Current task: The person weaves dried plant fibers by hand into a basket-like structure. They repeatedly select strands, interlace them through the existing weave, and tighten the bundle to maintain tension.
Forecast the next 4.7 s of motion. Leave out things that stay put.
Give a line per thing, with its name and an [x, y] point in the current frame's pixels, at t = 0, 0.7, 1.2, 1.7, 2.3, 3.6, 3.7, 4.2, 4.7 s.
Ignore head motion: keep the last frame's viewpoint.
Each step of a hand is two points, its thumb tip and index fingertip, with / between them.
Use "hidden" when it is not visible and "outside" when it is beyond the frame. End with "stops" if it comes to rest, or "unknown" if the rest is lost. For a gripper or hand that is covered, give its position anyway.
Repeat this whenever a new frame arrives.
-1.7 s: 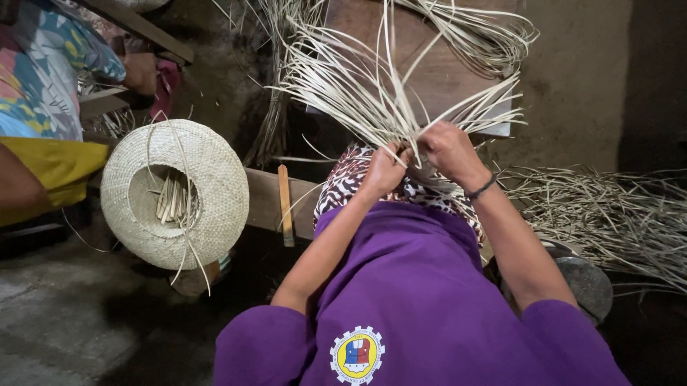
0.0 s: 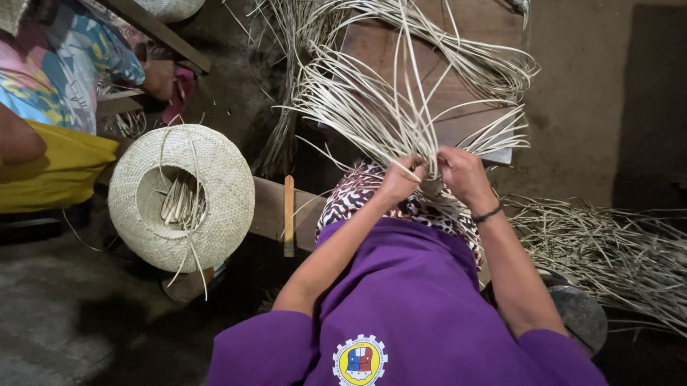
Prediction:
partly woven fiber piece with loose ends: [429, 177] [436, 176] [448, 180] [445, 180] [452, 197] stops
tied bundle of pale fibers: [440, 38] [440, 38] [440, 38] [440, 38] [440, 38] [459, 68] [454, 51] stops
single pale fiber strand: hidden hidden hidden hidden hidden hidden outside [528, 169] [451, 136]
left hand: [428, 167]/[427, 167] [430, 156]/[422, 161] [443, 160]/[432, 170] [347, 54]/[340, 61] [354, 43]/outside [442, 111]/[456, 94] [463, 119]/[472, 104] [513, 175]/[516, 176] [364, 120]/[376, 114]
right hand: [439, 159]/[432, 158] [585, 156]/[601, 189] [434, 199]/[469, 196] [454, 204]/[454, 202] [515, 154]/[508, 154] unknown

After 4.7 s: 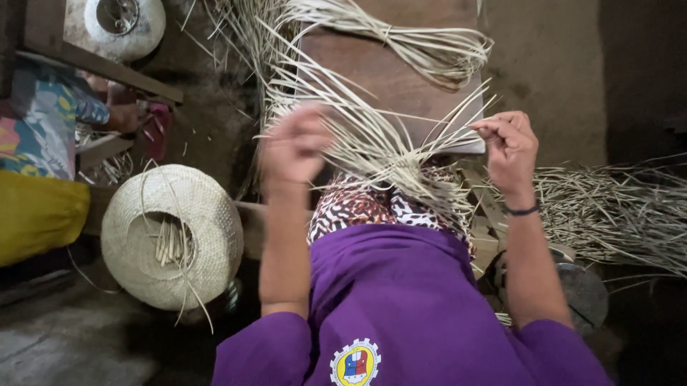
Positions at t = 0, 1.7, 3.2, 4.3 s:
partly woven fiber piece with loose ends: [404, 174] [398, 160] stops
single pale fiber strand: [403, 116] [529, 49] [412, 55] [396, 63]
left hand: [309, 117]/[320, 109] [382, 157]/[374, 173] [389, 156]/[391, 155] [390, 159]/[389, 159]
right hand: [479, 126]/[474, 127] [607, 11]/[607, 9] [399, 157]/[395, 142] [392, 147]/[392, 144]

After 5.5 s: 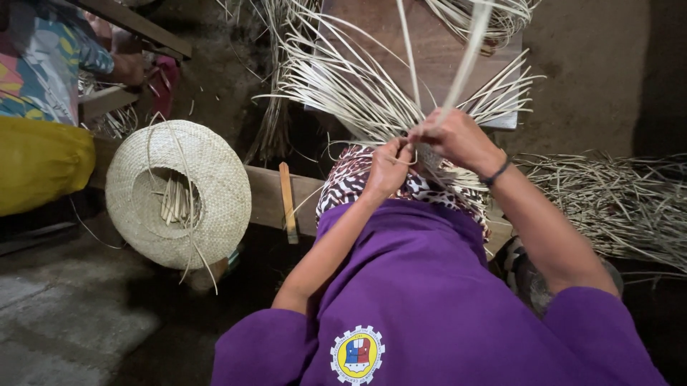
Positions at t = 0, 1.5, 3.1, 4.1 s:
partly woven fiber piece with loose ends: [427, 159] [427, 163] [437, 156] [444, 166]
left hand: [410, 145]/[415, 145] [419, 146]/[420, 146] [427, 143]/[428, 145] outside

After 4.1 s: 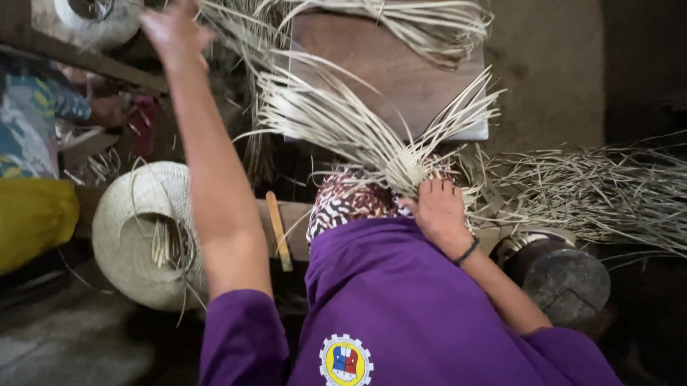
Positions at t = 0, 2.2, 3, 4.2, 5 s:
partly woven fiber piece with loose ends: [408, 169] [397, 184] [397, 184] [392, 167] [391, 170]
single pale fiber strand: hidden [646, 164] [362, 164] [412, 130] [399, 163]
left hand: outside [438, 114]/[459, 100] [304, 180]/[301, 183] [374, 166]/[377, 167] [370, 169]/[373, 168]
right hand: [402, 198]/[427, 191] [562, 158]/[561, 158] [424, 151]/[421, 151] [444, 102]/[453, 109] [397, 171]/[390, 147]

